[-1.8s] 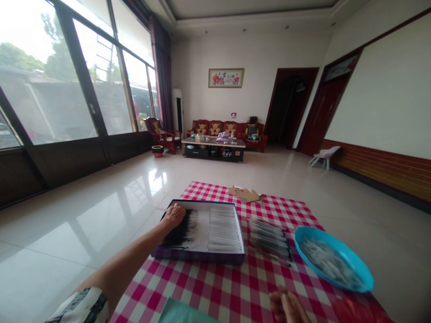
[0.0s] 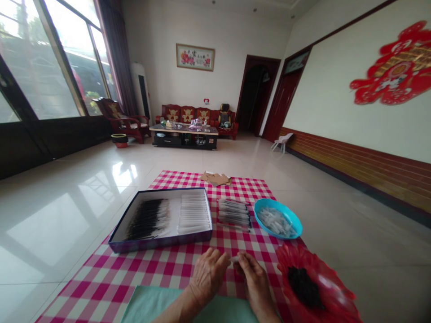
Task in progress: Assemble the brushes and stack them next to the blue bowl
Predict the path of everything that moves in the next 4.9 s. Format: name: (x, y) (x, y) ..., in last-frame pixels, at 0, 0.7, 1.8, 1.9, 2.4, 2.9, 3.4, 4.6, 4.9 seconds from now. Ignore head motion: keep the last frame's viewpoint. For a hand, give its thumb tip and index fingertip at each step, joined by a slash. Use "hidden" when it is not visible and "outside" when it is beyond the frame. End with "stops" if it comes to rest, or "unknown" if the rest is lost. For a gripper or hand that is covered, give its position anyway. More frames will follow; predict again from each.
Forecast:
clear plastic tube: (228, 259) (231, 258) (232, 257) (230, 261) (227, 263) (216, 259) (212, 259) (190, 196) (194, 192)
left hand: (226, 262)/(227, 266) (226, 260)/(227, 266) (228, 257)/(225, 259) (227, 258)/(224, 259) (225, 264)/(220, 271) (218, 257)/(215, 269) (217, 262)/(222, 263) (195, 199)/(195, 201) (198, 196)/(199, 198)
right hand: (241, 257)/(238, 255) (240, 255)/(236, 255) (243, 252)/(233, 257) (240, 258)/(230, 267) (234, 271)/(228, 271) (253, 263)/(246, 253) (278, 227)/(272, 223) (238, 249)/(234, 243) (240, 249)/(235, 243)

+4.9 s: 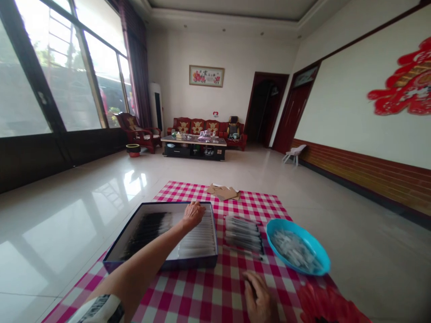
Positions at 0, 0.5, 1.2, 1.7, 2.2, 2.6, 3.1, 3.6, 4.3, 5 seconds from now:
clear plastic tube: hidden (241, 251) (251, 268) (223, 280) stops
small black cap: hidden hidden (265, 272) (246, 283) (244, 282) (242, 281) (242, 282) (243, 283) (245, 284) hidden
left hand: (203, 211)/(204, 214) (236, 239)/(237, 241) (249, 270)/(249, 271) (235, 282)/(236, 286) (237, 283)/(235, 288) (234, 282)/(234, 287) stops
right hand: (250, 282)/(244, 274) (256, 280)/(250, 271) (278, 282)/(276, 269) (251, 281)/(245, 282) (249, 281)/(243, 279) (249, 284)/(244, 271) (249, 285)/(244, 276) (249, 284)/(244, 278) (249, 286)/(245, 274) (250, 281)/(246, 270)

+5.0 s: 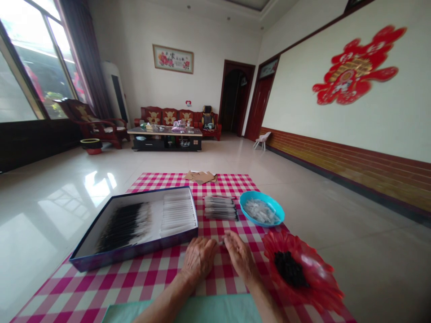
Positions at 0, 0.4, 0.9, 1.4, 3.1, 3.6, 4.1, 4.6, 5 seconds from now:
clear plastic tube: (203, 246) (205, 244) (206, 245) (203, 247) (119, 208) (125, 208) (211, 241) (213, 248) (220, 249)
thin black-tipped insert: hidden hidden hidden (222, 243) (138, 205) hidden hidden hidden hidden
left hand: (213, 246)/(214, 251) (214, 245)/(215, 249) (215, 245)/(217, 248) (214, 247)/(220, 245) (135, 206)/(136, 212) (143, 207)/(146, 210) (198, 217)/(197, 216) (207, 248)/(210, 248) (215, 252)/(220, 250)
right hand: (227, 240)/(224, 233) (231, 239)/(227, 236) (291, 252)/(287, 250) (231, 246)/(225, 239) (235, 242)/(230, 238) (234, 240)/(228, 239) (231, 246)/(220, 247) (227, 247)/(223, 247) (232, 243)/(228, 247)

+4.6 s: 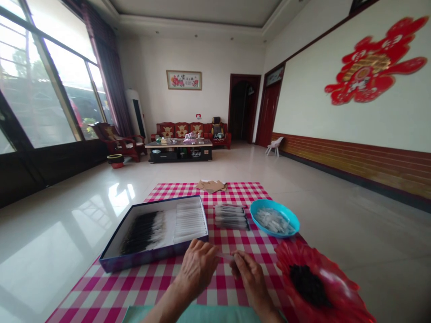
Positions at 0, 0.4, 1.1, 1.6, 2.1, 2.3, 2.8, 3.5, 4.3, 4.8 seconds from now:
clear plastic tube: (222, 256) (230, 258) (234, 258) (231, 255) (234, 256) (233, 253) (232, 259) (232, 254) (232, 264) (225, 271)
left hand: (216, 255)/(219, 256) (225, 260)/(230, 259) (232, 259)/(232, 275) (228, 258)/(230, 264) (232, 257)/(230, 267) (228, 257)/(229, 262) (232, 257)/(230, 268) (232, 257)/(231, 268) (229, 265)/(227, 269) (228, 273)/(221, 290)
right hand: (236, 255)/(232, 255) (241, 251)/(238, 256) (244, 249)/(237, 246) (241, 250)/(239, 248) (245, 249)/(238, 246) (241, 249)/(237, 245) (241, 252)/(238, 249) (241, 249)/(237, 248) (244, 254)/(233, 265) (236, 278)/(227, 279)

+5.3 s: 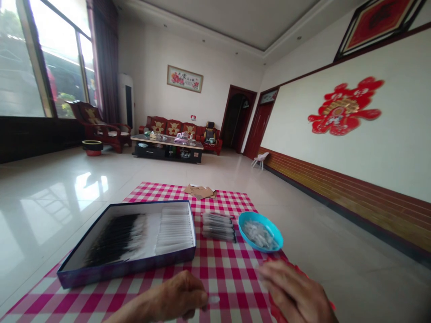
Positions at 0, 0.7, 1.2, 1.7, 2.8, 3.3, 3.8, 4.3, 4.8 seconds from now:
clear plastic tube: (204, 301) (200, 291) (169, 241) (177, 208) hidden hidden hidden hidden hidden
clear plastic tube: hidden hidden hidden hidden (219, 259) (218, 259) (220, 257) (212, 273) (200, 276)
left hand: (208, 297)/(202, 318) (202, 294)/(200, 310) (175, 245)/(180, 242) (180, 211)/(183, 209) (225, 266)/(228, 246) (220, 258)/(222, 259) (220, 256)/(222, 259) (211, 276)/(217, 277) (215, 279)/(216, 283)

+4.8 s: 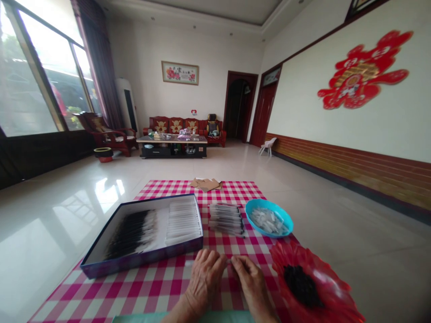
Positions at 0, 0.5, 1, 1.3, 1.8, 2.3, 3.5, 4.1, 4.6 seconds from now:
clear plastic tube: (209, 262) (205, 262) (206, 262) (206, 263) (207, 262) (207, 263) (208, 263) (208, 268) (197, 265)
left hand: (224, 264)/(226, 267) (218, 261)/(220, 265) (220, 262)/(221, 266) (221, 264)/(222, 267) (221, 263)/(222, 266) (221, 262)/(222, 266) (221, 263)/(226, 262) (225, 269)/(228, 269) (218, 263)/(225, 256)
right hand: (234, 258)/(232, 264) (231, 261)/(229, 252) (233, 259)/(231, 252) (233, 260)/(229, 257) (234, 258)/(230, 257) (233, 258)/(229, 259) (293, 257)/(287, 252) (234, 266)/(230, 269) (263, 254)/(261, 254)

